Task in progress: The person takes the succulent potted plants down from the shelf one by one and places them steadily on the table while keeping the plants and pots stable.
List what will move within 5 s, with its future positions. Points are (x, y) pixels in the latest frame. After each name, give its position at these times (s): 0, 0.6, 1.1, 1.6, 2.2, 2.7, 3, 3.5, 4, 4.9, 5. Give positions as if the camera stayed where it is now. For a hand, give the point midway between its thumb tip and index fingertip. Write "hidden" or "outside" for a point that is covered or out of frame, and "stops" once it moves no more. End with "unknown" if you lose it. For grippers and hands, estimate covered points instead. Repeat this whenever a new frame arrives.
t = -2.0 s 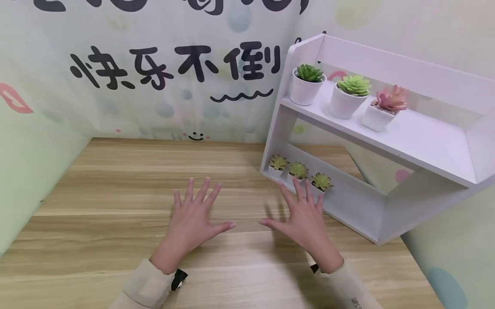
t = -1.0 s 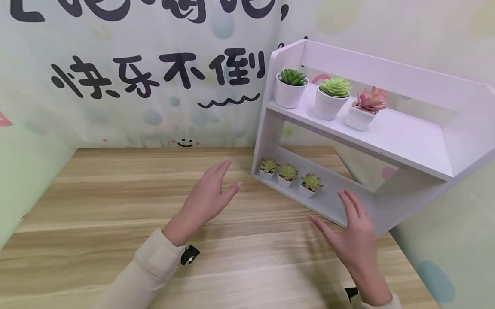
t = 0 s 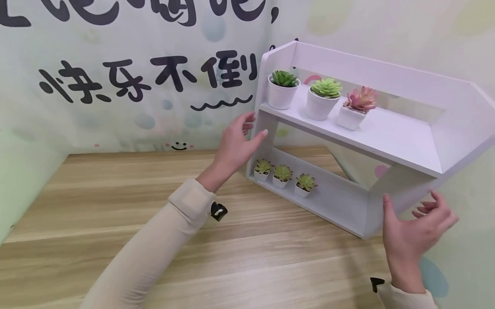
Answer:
dark green succulent in round white pot: (282, 89) (282, 89) (283, 89) (288, 87) (289, 88) (286, 94) (279, 102) (243, 127) (207, 143) (168, 172) (166, 173)
left hand: (260, 122) (275, 100) (281, 95) (287, 90) (286, 90) (283, 98) (277, 106) (242, 129) (208, 148) (169, 175) (167, 176)
right hand: (407, 192) (398, 189) (395, 194) stops

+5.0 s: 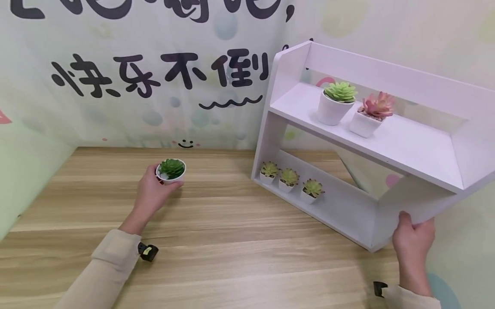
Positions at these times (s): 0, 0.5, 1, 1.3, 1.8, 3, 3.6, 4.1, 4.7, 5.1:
light green succulent in round white pot: (336, 103) (336, 103) (336, 103) (336, 103) (336, 103) (336, 103) (337, 100) (337, 100) (325, 101) (309, 106)
left hand: (172, 174) (164, 175) (163, 178) (161, 177) (167, 160) (305, 114) (334, 97) (334, 101) (323, 103) (308, 109)

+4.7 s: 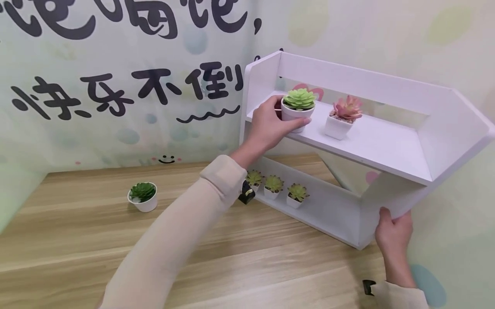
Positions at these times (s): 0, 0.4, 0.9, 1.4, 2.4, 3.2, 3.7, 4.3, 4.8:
light green succulent in round white pot: (298, 108) (283, 114) (255, 129) (230, 155) (193, 175) (185, 185) stops
left hand: (297, 110) (283, 116) (256, 131) (232, 156) (195, 175) (186, 186) (182, 187) (184, 177) (217, 163)

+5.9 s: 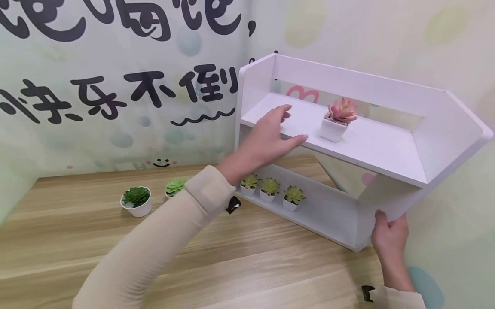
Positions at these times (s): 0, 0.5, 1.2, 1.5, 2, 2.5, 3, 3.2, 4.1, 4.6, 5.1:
pink succulent in square white pot: (338, 119) (338, 119) (341, 116) (339, 115) (331, 120) (315, 130) (266, 141) (249, 145) (225, 170) (217, 177) (215, 182)
left hand: (298, 123) (326, 117) (340, 125) (339, 123) (332, 123) (317, 132) (270, 141) (253, 144) (227, 169) (220, 178) (218, 183)

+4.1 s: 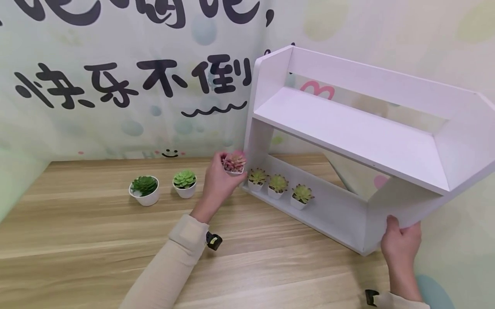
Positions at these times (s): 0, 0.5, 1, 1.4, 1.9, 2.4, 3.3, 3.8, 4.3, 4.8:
pink succulent in square white pot: (234, 164) (225, 171) (223, 176) (222, 178) stops
left hand: (236, 164) (229, 172) (226, 177) (224, 179) (223, 180) (224, 174) (248, 175) (253, 182) stops

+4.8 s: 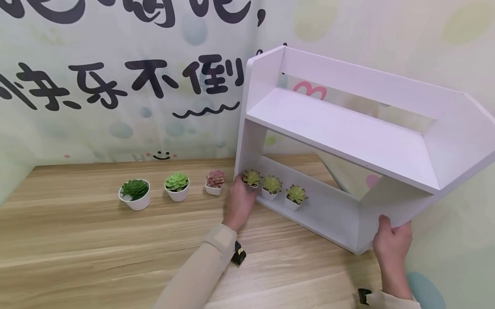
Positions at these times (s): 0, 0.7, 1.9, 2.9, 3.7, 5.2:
yellow-green succulent in small square white pot: (251, 180) (250, 183) (228, 201) (157, 218) (142, 223) (141, 224)
left hand: (249, 181) (247, 185) (225, 201) (157, 218) (142, 224) (129, 202)

